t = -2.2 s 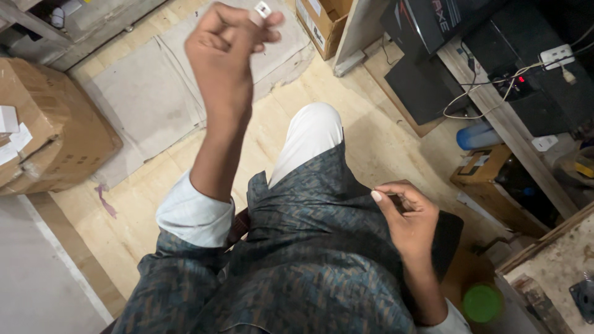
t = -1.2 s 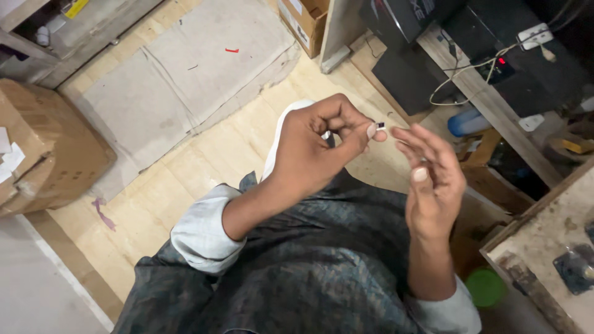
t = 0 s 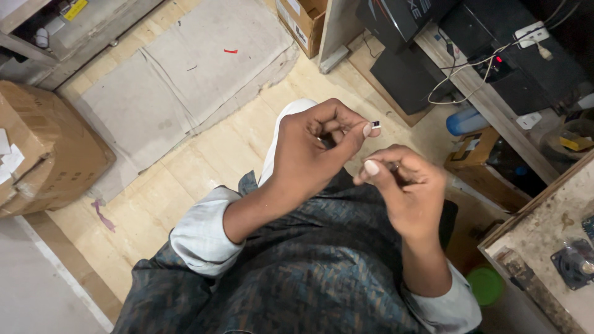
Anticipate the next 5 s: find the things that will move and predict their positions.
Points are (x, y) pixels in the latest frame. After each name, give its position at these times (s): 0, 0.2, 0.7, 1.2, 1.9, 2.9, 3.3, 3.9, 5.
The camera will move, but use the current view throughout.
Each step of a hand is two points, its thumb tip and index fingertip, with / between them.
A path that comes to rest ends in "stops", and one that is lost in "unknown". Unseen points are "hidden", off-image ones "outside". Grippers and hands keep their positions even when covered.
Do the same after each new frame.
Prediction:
small white plastic bobbin with dark square hole: (375, 125) (379, 135) (385, 173) (381, 164) (380, 177) (370, 161) stops
left hand: (365, 129)/(367, 130) (369, 138)/(365, 132) (373, 172)/(375, 172) (368, 161)/(373, 167) (369, 176)/(367, 178) (360, 163)/(356, 162) (361, 156)/(360, 160) stops
right hand: (370, 164)/(369, 162) (374, 167)/(376, 165) (388, 159)/(388, 158) (384, 168)/(380, 172) (395, 150)/(396, 146) (381, 171)/(383, 168) (369, 176)/(372, 171) (380, 175)/(381, 171) (373, 180)/(375, 175)

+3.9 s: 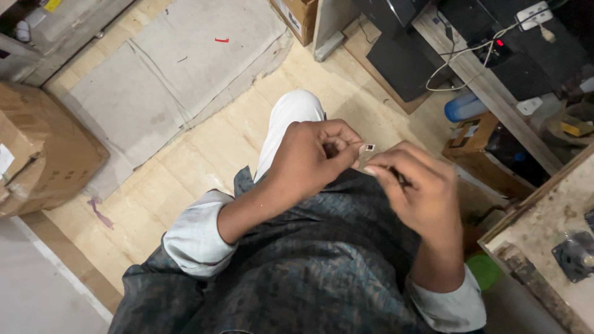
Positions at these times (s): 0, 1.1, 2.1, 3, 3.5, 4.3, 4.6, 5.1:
small white plastic bobbin with dark square hole: (368, 148) (369, 150) (379, 157) (372, 157) (370, 147) (378, 159) (382, 154) (378, 133)
left hand: (359, 148)/(358, 152) (360, 150)/(358, 152) (369, 157)/(369, 161) (363, 159)/(360, 158) (361, 150)/(358, 149) (371, 162)/(368, 162) (375, 153)/(375, 157) (371, 137)/(371, 139)
right hand: (376, 166)/(377, 162) (369, 171)/(371, 166) (376, 162)/(376, 156) (385, 165)/(384, 160) (379, 170)/(381, 165) (388, 161)/(393, 155) (381, 161)/(383, 156) (384, 154)/(390, 147)

